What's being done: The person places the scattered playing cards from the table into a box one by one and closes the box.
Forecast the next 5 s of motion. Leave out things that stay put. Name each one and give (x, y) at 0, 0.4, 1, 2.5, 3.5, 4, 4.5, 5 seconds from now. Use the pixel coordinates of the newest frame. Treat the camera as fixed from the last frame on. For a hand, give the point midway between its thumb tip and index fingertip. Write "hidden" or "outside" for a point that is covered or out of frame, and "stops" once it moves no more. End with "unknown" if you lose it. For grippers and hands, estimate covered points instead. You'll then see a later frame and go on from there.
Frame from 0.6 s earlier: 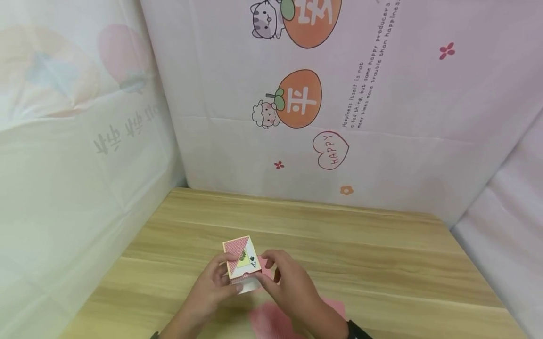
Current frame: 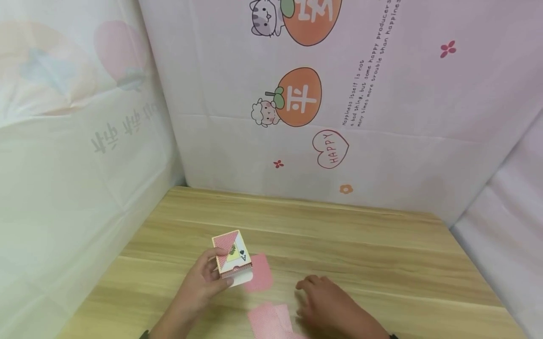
pink-backed playing card: hidden hidden hidden hidden hidden hidden (289, 313) (269, 330)
right hand: (303, 301) (289, 322) outside (327, 295) (309, 292) (301, 295) (306, 313) (281, 329)

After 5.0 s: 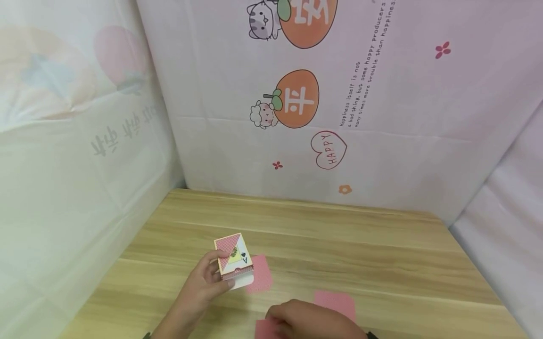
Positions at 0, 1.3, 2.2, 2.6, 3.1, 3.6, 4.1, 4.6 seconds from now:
playing card box: (234, 257) (229, 252) (236, 257) (218, 250) (216, 250) (217, 252) stops
pink-backed playing card: (268, 330) (245, 285) hidden hidden hidden hidden hidden hidden
left hand: (237, 269) (233, 266) (239, 271) (222, 264) (220, 264) (221, 266) (223, 268) unknown
right hand: (280, 329) (258, 282) (269, 269) (320, 292) (324, 323) (303, 318) (301, 314) (286, 328)

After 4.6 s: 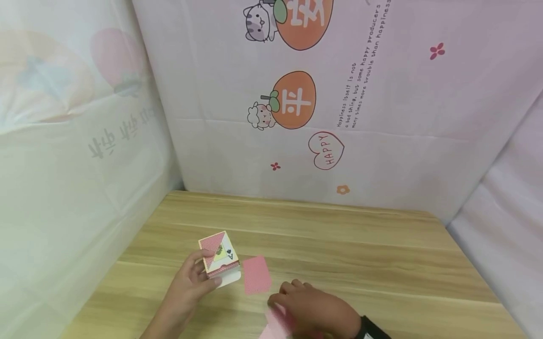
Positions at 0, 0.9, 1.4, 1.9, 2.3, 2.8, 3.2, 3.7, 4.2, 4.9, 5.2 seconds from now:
playing card box: (219, 254) (220, 254) (223, 251) (231, 247) (231, 246) (232, 247) (243, 255) (244, 256) (234, 254) (221, 252) (220, 253)
pink-backed playing card: (280, 320) (298, 276) (285, 281) (253, 290) (246, 285) (242, 279) hidden hidden hidden hidden hidden
right hand: (284, 328) (304, 279) (287, 271) (260, 284) (253, 285) (250, 287) (262, 265) (260, 266) (292, 270) (319, 315) (306, 313)

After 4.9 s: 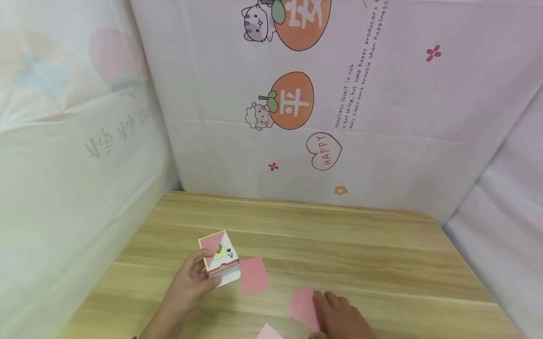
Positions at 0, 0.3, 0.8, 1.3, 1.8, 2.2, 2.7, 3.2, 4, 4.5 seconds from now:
pink-backed playing card: (307, 309) (298, 308) (281, 320) (276, 324) (277, 321) (279, 316) (285, 305) (290, 303) (277, 307) (286, 287)
right hand: (317, 315) (303, 314) (284, 330) (280, 333) (281, 328) (287, 322) (294, 312) (305, 304) (295, 303) (298, 282)

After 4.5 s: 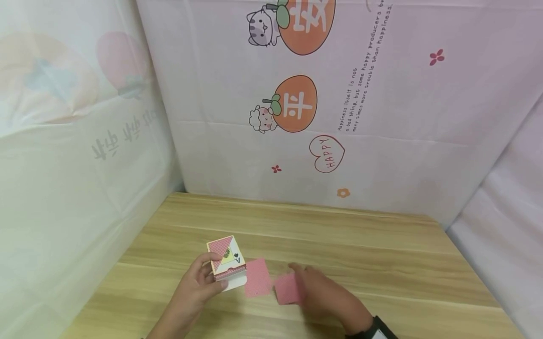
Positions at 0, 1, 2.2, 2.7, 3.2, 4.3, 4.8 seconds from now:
pink-backed playing card: (289, 289) (284, 273) (241, 294) (238, 283) hidden hidden hidden
pink-backed playing card: hidden (308, 299) (308, 299) (308, 299) (308, 299) (295, 301) (291, 321)
left hand: (229, 272) (231, 270) (232, 269) (233, 269) (240, 274) stops
right hand: (301, 284) (288, 274) (257, 303) (252, 280) (257, 266) (304, 299) (294, 324)

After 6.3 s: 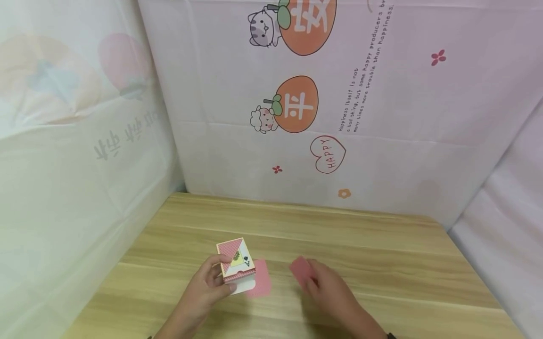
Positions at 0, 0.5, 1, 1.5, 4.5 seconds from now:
pink-backed playing card: (303, 273) (278, 276) (247, 301) (244, 297) hidden
right hand: (309, 275) (285, 274) (259, 307) (258, 303) unknown

